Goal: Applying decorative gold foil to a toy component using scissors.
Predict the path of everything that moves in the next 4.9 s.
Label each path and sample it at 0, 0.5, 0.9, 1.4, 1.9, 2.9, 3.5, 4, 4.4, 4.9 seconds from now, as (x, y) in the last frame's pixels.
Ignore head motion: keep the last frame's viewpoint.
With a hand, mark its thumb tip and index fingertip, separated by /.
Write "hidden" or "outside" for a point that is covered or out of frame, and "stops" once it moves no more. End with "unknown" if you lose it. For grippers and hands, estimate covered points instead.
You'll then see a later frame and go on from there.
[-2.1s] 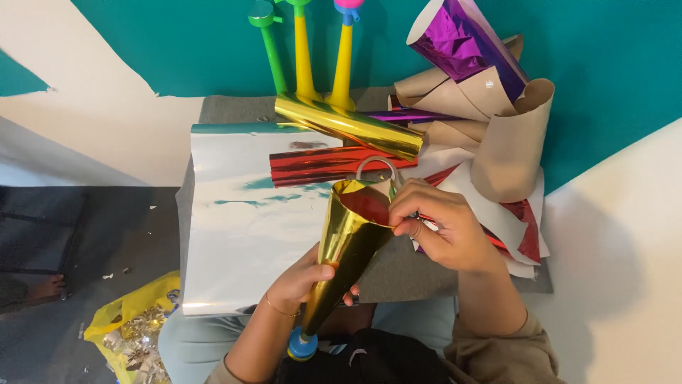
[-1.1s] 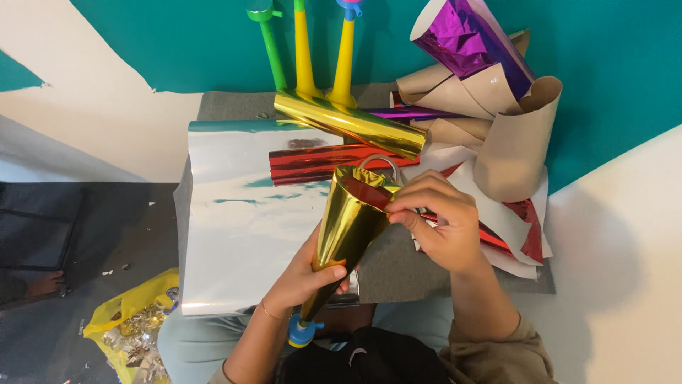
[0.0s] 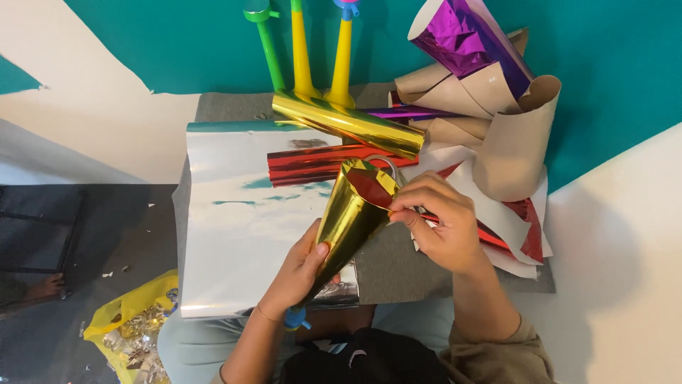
gold foil-wrapped toy horn: (339, 235) (338, 231) (342, 234) (341, 240) (343, 232) (306, 215) (239, 201) (247, 196) (249, 187) (246, 183)
left hand: (328, 239)/(341, 217) (350, 256)/(336, 221) (353, 256)/(348, 225) (334, 245)/(357, 237) (318, 215)/(364, 236) (287, 189)/(334, 206) (282, 201)/(263, 188) (283, 202)/(259, 192) (295, 208)/(261, 195) (304, 209)/(255, 192)
right hand: (389, 206)/(390, 210) (406, 175)/(400, 168) (385, 195)/(384, 201) (384, 189)/(386, 195) (384, 168)/(386, 178) (383, 156)/(381, 163) (325, 194)/(317, 201) (317, 191)/(307, 195) (308, 199)/(300, 202) (306, 203)/(302, 201)

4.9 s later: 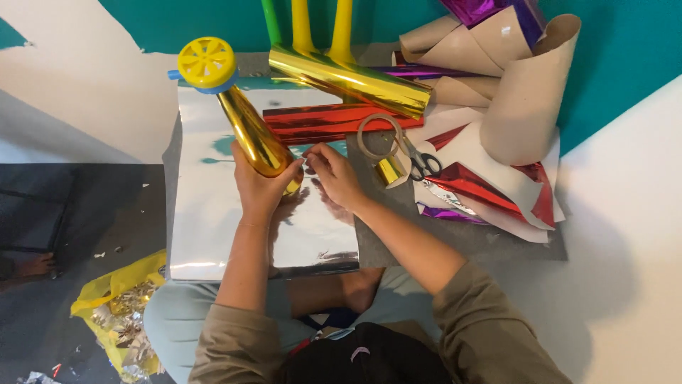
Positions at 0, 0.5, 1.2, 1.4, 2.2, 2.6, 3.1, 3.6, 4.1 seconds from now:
gold foil strip: (390, 171) (390, 171) (390, 171) (390, 171) (390, 171) (390, 171) (389, 172) (388, 173) (371, 242)
left hand: (307, 162)/(254, 140) (304, 160)/(236, 127) (297, 157)/(254, 139) (297, 158)/(252, 138) (290, 156)/(244, 132) (284, 156)/(256, 138) (289, 159)/(233, 132) (273, 178)/(242, 164) (353, 262)/(354, 232)
right hand: (309, 158)/(304, 157) (308, 161)/(305, 160) (307, 162)/(304, 160) (307, 163)/(304, 159) (305, 168)/(302, 166) (302, 178)/(301, 174) (342, 152)/(340, 145) (389, 184)/(381, 163) (393, 239)/(390, 221)

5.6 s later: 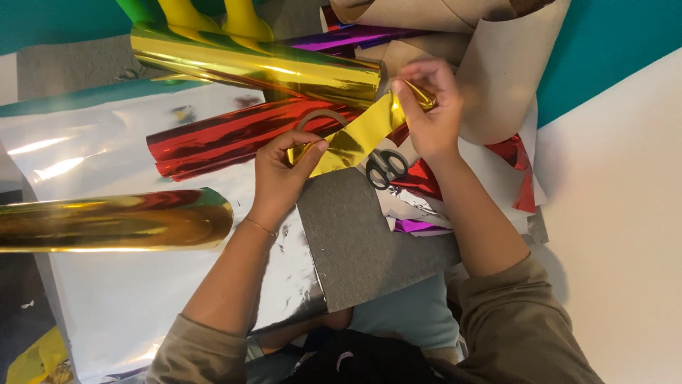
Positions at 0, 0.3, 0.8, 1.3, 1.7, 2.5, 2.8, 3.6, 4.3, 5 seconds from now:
gold foil strip: (357, 135) (346, 128) (318, 124) (333, 146) (338, 150) (380, 167) (391, 157) (374, 195) (375, 184) (386, 167)
black-handled scissors: (383, 164) (383, 164) (383, 164) (383, 164) (383, 164) (383, 164) (405, 179) (461, 146) (460, 204) (502, 186)
clear tape roll: (323, 133) (323, 133) (323, 133) (323, 133) (323, 133) (323, 133) (323, 133) (316, 123) (308, 124) (308, 124)
red foil scrap with white backing: (426, 179) (426, 179) (426, 179) (426, 179) (484, 185) (490, 190) (502, 183) (450, 167) (487, 192) (494, 204)
left hand: (323, 148)/(323, 146) (297, 132)/(299, 128) (249, 132)/(244, 109) (282, 135)/(277, 111) (289, 138)/(288, 113) (347, 167)/(350, 160) (366, 182)/(363, 176) (341, 161)/(336, 134) (364, 198)/(385, 171) (405, 217)/(363, 143)
right hand: (395, 87)/(406, 73) (390, 98)/(398, 87) (439, 86)/(439, 79) (458, 170)/(460, 161) (448, 218)/(444, 207) (470, 193)/(464, 195) (414, 201)/(413, 184) (447, 165)/(478, 120) (467, 221)/(469, 192) (480, 187)/(505, 173)

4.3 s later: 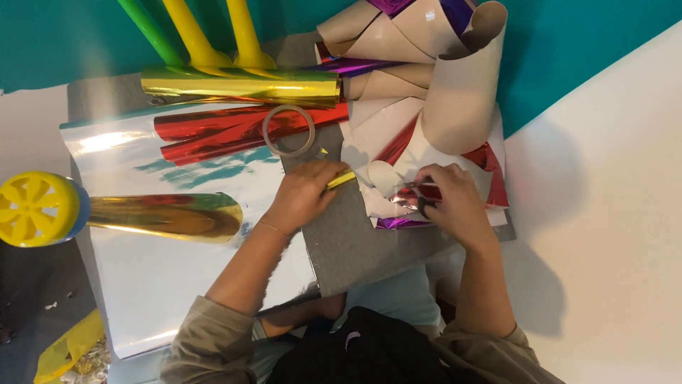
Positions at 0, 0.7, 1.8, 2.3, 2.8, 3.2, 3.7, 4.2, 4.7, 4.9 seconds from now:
gold foil strip: (343, 179) (343, 160) (319, 171) (319, 171) (319, 171) (319, 172) (361, 135) (300, 177) stops
black-handled scissors: (419, 194) (452, 175) (392, 203) (380, 190) (365, 199) (369, 199) stops
purple foil roll: (421, 7) (421, 7) (421, 7) (421, 7) (421, 7) (421, 7) (421, 7) outside outside outside
red foil scrap with white backing: (421, 176) (414, 178) (414, 255) stops
left hand: (332, 190)/(347, 166) (353, 198)/(319, 140) (273, 324)/(270, 306) (280, 316)/(274, 292) (267, 320)/(246, 289) (289, 313)/(276, 284) (299, 309)/(290, 282) (299, 310)/(291, 282) (296, 309)/(291, 283) (301, 309)/(298, 284)
right hand: (423, 208)/(421, 181) (430, 176)/(451, 164) (384, 221)/(391, 187) (384, 208)/(388, 186) (365, 189)/(369, 171) (328, 171)/(327, 150) (375, 137)/(360, 98) unknown

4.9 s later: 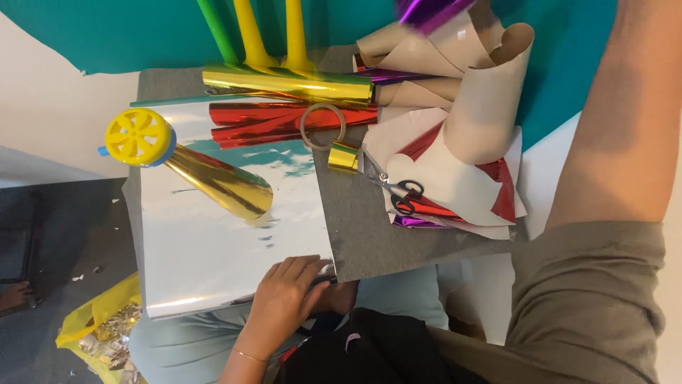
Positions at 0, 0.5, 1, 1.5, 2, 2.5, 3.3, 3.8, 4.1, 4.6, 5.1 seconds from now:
gold foil strip: (343, 157) (343, 157) (343, 157) (352, 149) (334, 122) (320, 130) stops
purple foil roll: (432, 11) (406, 96) (393, 56) (381, 22) stops
left hand: (325, 284)/(324, 261) (342, 252)/(351, 212) (334, 217)/(316, 187) (351, 141)/(345, 147) (324, 122)/(329, 117) (316, 127)/(319, 113) (341, 134)/(328, 101) (313, 121)/(307, 107) (315, 116)/(318, 113) (319, 120)/(314, 116) (317, 120)/(307, 103)
right hand: (423, 29)/(431, 5) (427, 55)/(423, 34) outside (370, 156)/(351, 127) (363, 132)/(364, 139) (328, 161)/(339, 154) (334, 157)/(347, 172) (331, 161)/(345, 168) (334, 160)/(352, 167) (340, 150)/(348, 143) (345, 150)/(347, 146)

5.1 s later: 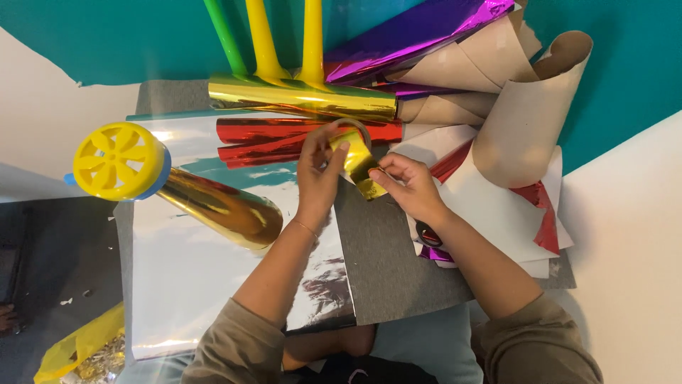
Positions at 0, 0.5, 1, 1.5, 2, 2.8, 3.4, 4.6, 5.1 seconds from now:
gold foil strip: (358, 162) (363, 162) (371, 188) (371, 194) (372, 196) (368, 190) (374, 196) (372, 208) (375, 209)
black-handled scissors: (427, 231) (427, 231) (427, 231) (427, 231) (427, 231) (448, 219) (426, 209) (417, 214) (418, 211)
left hand: (346, 144)/(335, 125) (358, 155)/(357, 147) (376, 168)/(374, 185) (376, 172)/(377, 186) (376, 177)/(373, 191) (367, 164)/(377, 175) (377, 173)/(381, 187) (389, 198)/(387, 199) (391, 195)/(386, 202)
right hand: (374, 176)/(375, 171) (374, 171)/(377, 179) (378, 167)/(378, 163) (380, 165)/(378, 168) (411, 169)/(410, 152) (449, 227)/(440, 199) (438, 212)/(426, 208) (427, 215)/(414, 213) (422, 213)/(415, 207)

